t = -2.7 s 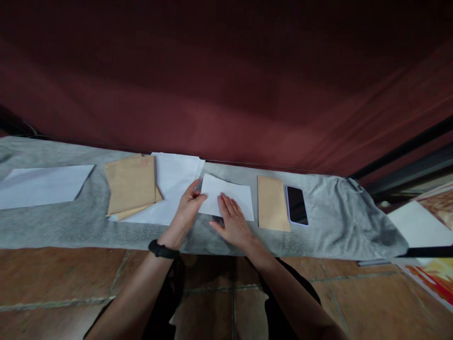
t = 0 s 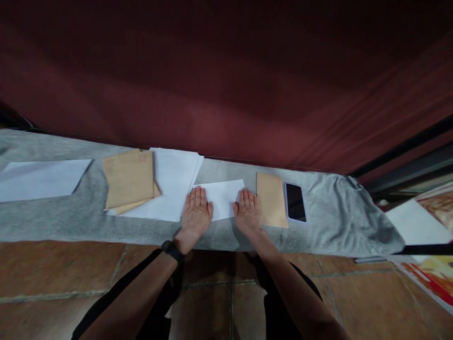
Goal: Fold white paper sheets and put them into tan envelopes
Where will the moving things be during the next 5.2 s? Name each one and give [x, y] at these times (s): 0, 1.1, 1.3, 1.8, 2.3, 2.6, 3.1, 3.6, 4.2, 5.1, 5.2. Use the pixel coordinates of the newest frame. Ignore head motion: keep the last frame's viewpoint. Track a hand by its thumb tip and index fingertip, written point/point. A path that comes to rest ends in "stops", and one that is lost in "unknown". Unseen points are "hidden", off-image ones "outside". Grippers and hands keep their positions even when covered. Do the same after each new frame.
left hand: [212, 205]/[207, 189] [221, 203]/[220, 190] [221, 201]/[221, 188] [216, 199]/[209, 186] [210, 197]/[206, 184] [209, 193]/[209, 183] [205, 202]/[204, 202] [199, 201]/[200, 198] [206, 208]/[207, 205] [207, 207]/[208, 198] [207, 207]/[209, 194]
right hand: [234, 203]/[240, 191] [228, 198]/[228, 189] [222, 195]/[223, 186] [229, 199]/[234, 187] [227, 211]/[228, 197] [219, 223]/[218, 209] [223, 242]/[220, 216] [237, 223]/[224, 213] [239, 212]/[238, 207] stops

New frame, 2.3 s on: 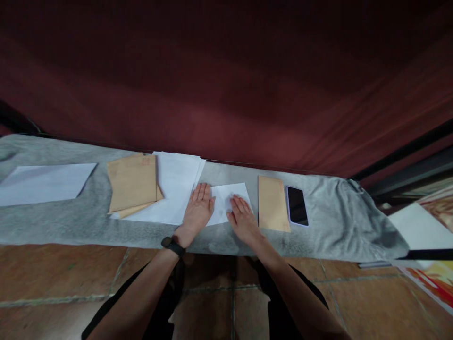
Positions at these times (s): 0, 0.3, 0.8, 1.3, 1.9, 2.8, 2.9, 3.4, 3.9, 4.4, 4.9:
left hand: [212, 200]/[208, 187] [212, 196]/[211, 186] [207, 205]/[206, 205] [202, 204]/[202, 201] [209, 211]/[209, 209] [209, 210]/[210, 201] [209, 210]/[211, 197] [209, 211]/[219, 194] [208, 212]/[216, 201] [208, 212]/[213, 201] [231, 223]/[235, 208]
right hand: [229, 214]/[230, 200] [222, 227]/[220, 212] [226, 245]/[223, 219] [239, 226]/[227, 217] [242, 215]/[240, 210] [243, 216]/[242, 214] [243, 216]/[243, 212] [243, 215]/[242, 210] [244, 215]/[247, 200] [245, 215]/[244, 202] [226, 215]/[227, 201]

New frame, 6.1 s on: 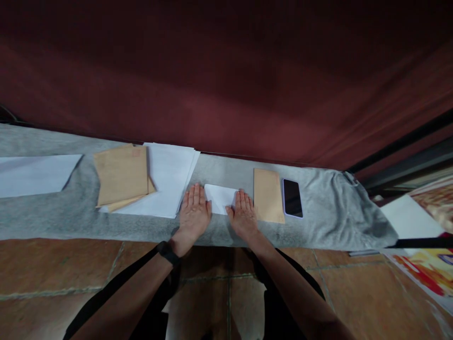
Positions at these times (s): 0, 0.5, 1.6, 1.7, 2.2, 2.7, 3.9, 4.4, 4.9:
left hand: [210, 203]/[205, 188] [224, 210]/[227, 195] [217, 203]/[214, 188] [217, 204]/[217, 190] [217, 205]/[218, 190] [217, 205]/[218, 191] [234, 211]/[230, 195] [221, 205]/[216, 190] [215, 204]/[208, 189]
right hand: [228, 207]/[238, 193] [222, 206]/[226, 192] [221, 213]/[224, 197] [220, 213]/[223, 198] [229, 207]/[237, 193] [220, 211]/[225, 197] [230, 211]/[232, 195] [229, 209]/[234, 194] [228, 210]/[239, 195]

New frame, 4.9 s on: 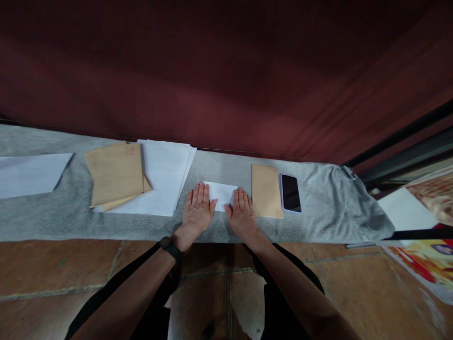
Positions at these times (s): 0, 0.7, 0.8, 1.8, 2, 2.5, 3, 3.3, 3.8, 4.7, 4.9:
folded white paper sheet: [220, 197] [219, 198] [219, 198] [219, 197] [219, 197] [219, 197] [220, 197] [220, 197] [221, 201] [234, 188] [234, 191]
left hand: [213, 201]/[206, 186] [218, 214]/[220, 196] [217, 214]/[217, 196] [216, 211]/[217, 193] [220, 211]/[223, 195] [220, 203]/[222, 188] [214, 198]/[210, 184] [211, 198]/[205, 184] [208, 193]/[201, 181] [212, 186]/[211, 178] [220, 196]/[220, 186]
right hand: [227, 206]/[237, 191] [216, 216]/[224, 198] [217, 218]/[227, 198] [224, 213]/[231, 196] [221, 210]/[225, 195] [220, 201]/[227, 189] [225, 200]/[235, 187] [225, 203]/[237, 188] [215, 212]/[226, 193] [237, 191]/[233, 187] [238, 190]/[237, 187]

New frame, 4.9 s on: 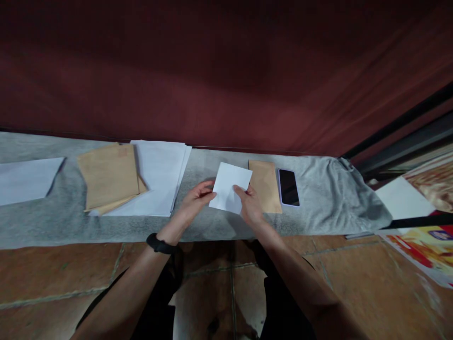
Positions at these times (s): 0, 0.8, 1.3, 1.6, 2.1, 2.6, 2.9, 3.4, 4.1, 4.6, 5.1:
folded white paper sheet: [231, 188] [215, 198] [219, 202] stops
left hand: [217, 194]/[216, 184] [206, 190]/[215, 186] [222, 195]/[226, 186] [231, 213]/[224, 192] [222, 216]/[221, 198] [214, 212]/[218, 200] [218, 214]/[218, 197] [218, 217]/[220, 198] [213, 214]/[208, 195] [210, 211]/[202, 192] [216, 208]/[214, 190]
right hand: [234, 187]/[234, 184] [224, 200]/[226, 185] [217, 210]/[217, 194] [222, 213]/[218, 194] [225, 203]/[227, 188] [228, 202]/[233, 188] [224, 205]/[227, 190] [218, 214]/[222, 196] [220, 214]/[230, 195] [223, 213]/[235, 194] [222, 208]/[231, 192]

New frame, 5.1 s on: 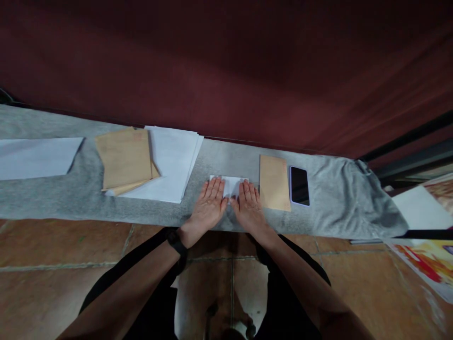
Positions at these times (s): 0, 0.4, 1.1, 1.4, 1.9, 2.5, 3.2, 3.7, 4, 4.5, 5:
left hand: [225, 199]/[224, 181] [226, 194]/[221, 179] [223, 189]/[218, 174] [222, 188]/[216, 175] [221, 190]/[215, 177] [221, 190]/[215, 177] [220, 190]/[215, 177] [217, 188]/[214, 177] [213, 184]/[214, 175] [216, 185]/[216, 180] [213, 182]/[214, 181]
right hand: [231, 200]/[240, 185] [233, 194]/[239, 180] [236, 193]/[242, 179] [236, 193]/[242, 178] [237, 192]/[241, 177] [236, 192]/[241, 177] [237, 193]/[239, 179] [238, 192]/[236, 183] [239, 190]/[238, 176] [244, 187]/[244, 173] [219, 204]/[223, 187]

